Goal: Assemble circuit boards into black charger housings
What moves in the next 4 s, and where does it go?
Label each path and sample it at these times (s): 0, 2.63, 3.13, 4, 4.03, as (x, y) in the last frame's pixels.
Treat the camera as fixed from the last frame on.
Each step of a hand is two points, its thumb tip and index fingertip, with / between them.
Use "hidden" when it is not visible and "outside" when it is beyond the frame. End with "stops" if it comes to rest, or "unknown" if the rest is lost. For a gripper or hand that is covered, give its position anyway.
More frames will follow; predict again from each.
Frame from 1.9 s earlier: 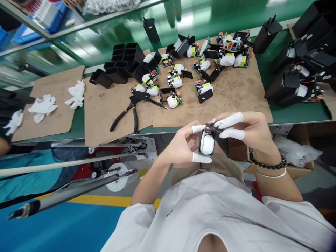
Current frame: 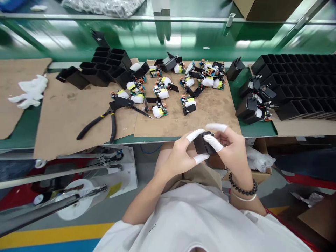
black charger housing: (204, 143) hidden (164, 39) stops
black charger housing: (124, 78) (124, 78) (108, 76) (189, 126) (189, 126)
left hand: (206, 154)/(203, 131) (159, 141)/(157, 136) (152, 140)/(148, 128) (173, 147)/(167, 134) (173, 147)/(168, 136)

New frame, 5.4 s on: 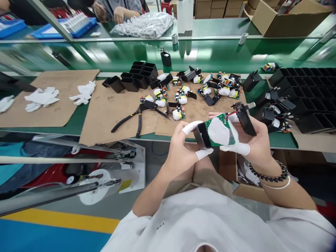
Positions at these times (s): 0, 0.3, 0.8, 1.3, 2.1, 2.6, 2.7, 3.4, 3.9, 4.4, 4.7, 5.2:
black charger housing: (203, 135) (204, 142) (206, 146) (207, 147) (207, 150) (207, 150) (207, 151) (205, 148) (202, 137) (207, 133) (207, 134) (222, 126)
circuit board with plug cap: (223, 130) (222, 145) (224, 150) (224, 150) (224, 155) (224, 155) (225, 157) (218, 152) (210, 134) (212, 127) hidden hidden
left hand: (212, 148)/(202, 123) (213, 149)/(208, 126) (209, 150)/(210, 129) (206, 150)/(211, 131) (212, 153)/(212, 133) (214, 154)/(212, 133) (213, 154)/(211, 133) (210, 152)/(209, 132) (203, 143)/(202, 125) (209, 139)/(204, 123) (200, 141)/(201, 124) (176, 71)/(177, 59)
right hand: (215, 153)/(221, 126) (216, 161)/(221, 136) (223, 159)/(226, 139) (221, 165)/(224, 139) (219, 164)/(222, 144) (222, 165)/(224, 145) (222, 164)/(225, 145) (212, 161)/(215, 139) (213, 138)/(215, 123) (211, 131)/(212, 130) (205, 135)/(205, 125) (223, 127)/(223, 123)

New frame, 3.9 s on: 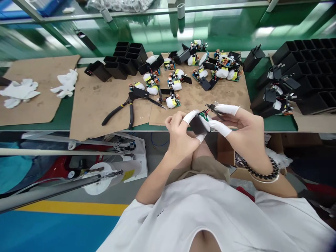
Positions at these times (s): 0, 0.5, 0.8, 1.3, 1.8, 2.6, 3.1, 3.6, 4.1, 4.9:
black charger housing: (198, 125) (200, 117) (198, 116) (218, 93) (244, 89) (226, 114) (229, 112) (231, 109) (228, 110) (238, 101)
circuit board with plug cap: (198, 47) (198, 47) (198, 47) (198, 47) (178, 16) (197, 103) stops
left hand: (200, 130)/(198, 112) (206, 126)/(201, 110) (197, 129)/(197, 111) (167, 52)/(168, 37) (177, 41)/(166, 34) (220, 119)/(216, 115) (224, 117)/(219, 114) (225, 119)/(225, 109) (224, 119)/(225, 112) (185, 125)/(177, 111)
right hand: (209, 124)/(212, 108) (208, 117)/(209, 116) (201, 122)/(202, 111) (221, 113)/(221, 108) (231, 109)/(235, 103) (213, 123)/(221, 114) (221, 126)/(215, 113) (221, 122)/(229, 105) (219, 121)/(224, 109) (227, 119)/(224, 113)

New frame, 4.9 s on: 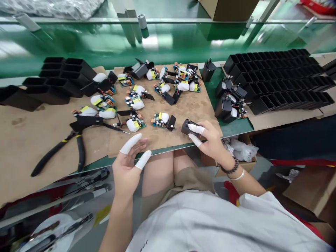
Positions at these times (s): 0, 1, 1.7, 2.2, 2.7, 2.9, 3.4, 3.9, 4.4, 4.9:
black charger housing: (191, 129) (150, 168) (92, 171) (163, 43) (140, 43) (122, 44) stops
circuit board with plug cap: (163, 120) (163, 120) (163, 120) (163, 120) (163, 120) (163, 120) (163, 120) (163, 125) (139, 183) (145, 195)
black charger housing: (46, 94) (46, 94) (46, 94) (7, 96) (99, 130) (130, 141) (140, 141) (144, 137) (149, 157) (155, 163)
left hand: (152, 152)/(140, 137) (188, 158)/(167, 131) (161, 146)/(162, 135) (49, 103)/(29, 94) unknown
right hand: (194, 135)/(189, 130) (180, 140)/(175, 142) (170, 153)/(151, 132) (174, 43)/(174, 50) (165, 37)/(171, 52) (166, 114)/(167, 101) (172, 117)/(162, 111) (165, 129)/(167, 123) (146, 199)/(142, 163) (160, 201)/(149, 183)

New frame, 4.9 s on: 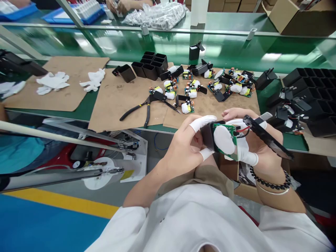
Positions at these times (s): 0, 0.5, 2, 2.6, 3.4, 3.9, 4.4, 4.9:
circuit board with plug cap: (226, 139) (223, 137) (219, 132) (221, 128) (223, 127) (221, 123) hidden hidden
black charger housing: (208, 136) (209, 135) (210, 132) (212, 129) (215, 130) (217, 126) (216, 124) (236, 120)
left hand: (205, 146)/(216, 122) (209, 144)/(217, 121) (213, 143)/(213, 122) (219, 137)/(213, 117) (214, 136)/(219, 120) (216, 133)/(215, 117) (211, 133)/(209, 119) (193, 135)/(193, 126)
right hand: (223, 154)/(231, 131) (221, 151)/(231, 129) (215, 140)/(219, 125) (224, 137)/(235, 125) (232, 123)/(231, 115) (227, 123)/(224, 118) (214, 128)/(214, 124) (220, 127)/(222, 119)

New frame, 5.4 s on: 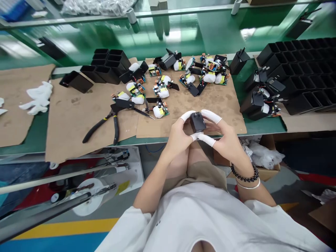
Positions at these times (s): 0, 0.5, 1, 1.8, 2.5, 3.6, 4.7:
black charger housing: (197, 122) (202, 128) (201, 126) (199, 127) (201, 128) (200, 128) (196, 134)
left hand: (198, 134)/(195, 112) (202, 139)/(199, 117) (205, 134)/(198, 116) (197, 134)/(200, 118) (205, 136)/(201, 118) (199, 135)/(199, 118) (207, 140)/(189, 123)
right hand: (199, 136)/(198, 112) (200, 116)/(197, 118) (212, 136)/(209, 124) (206, 143)/(196, 129) (206, 130)/(205, 110) (201, 133)/(195, 122) (207, 130)/(188, 137)

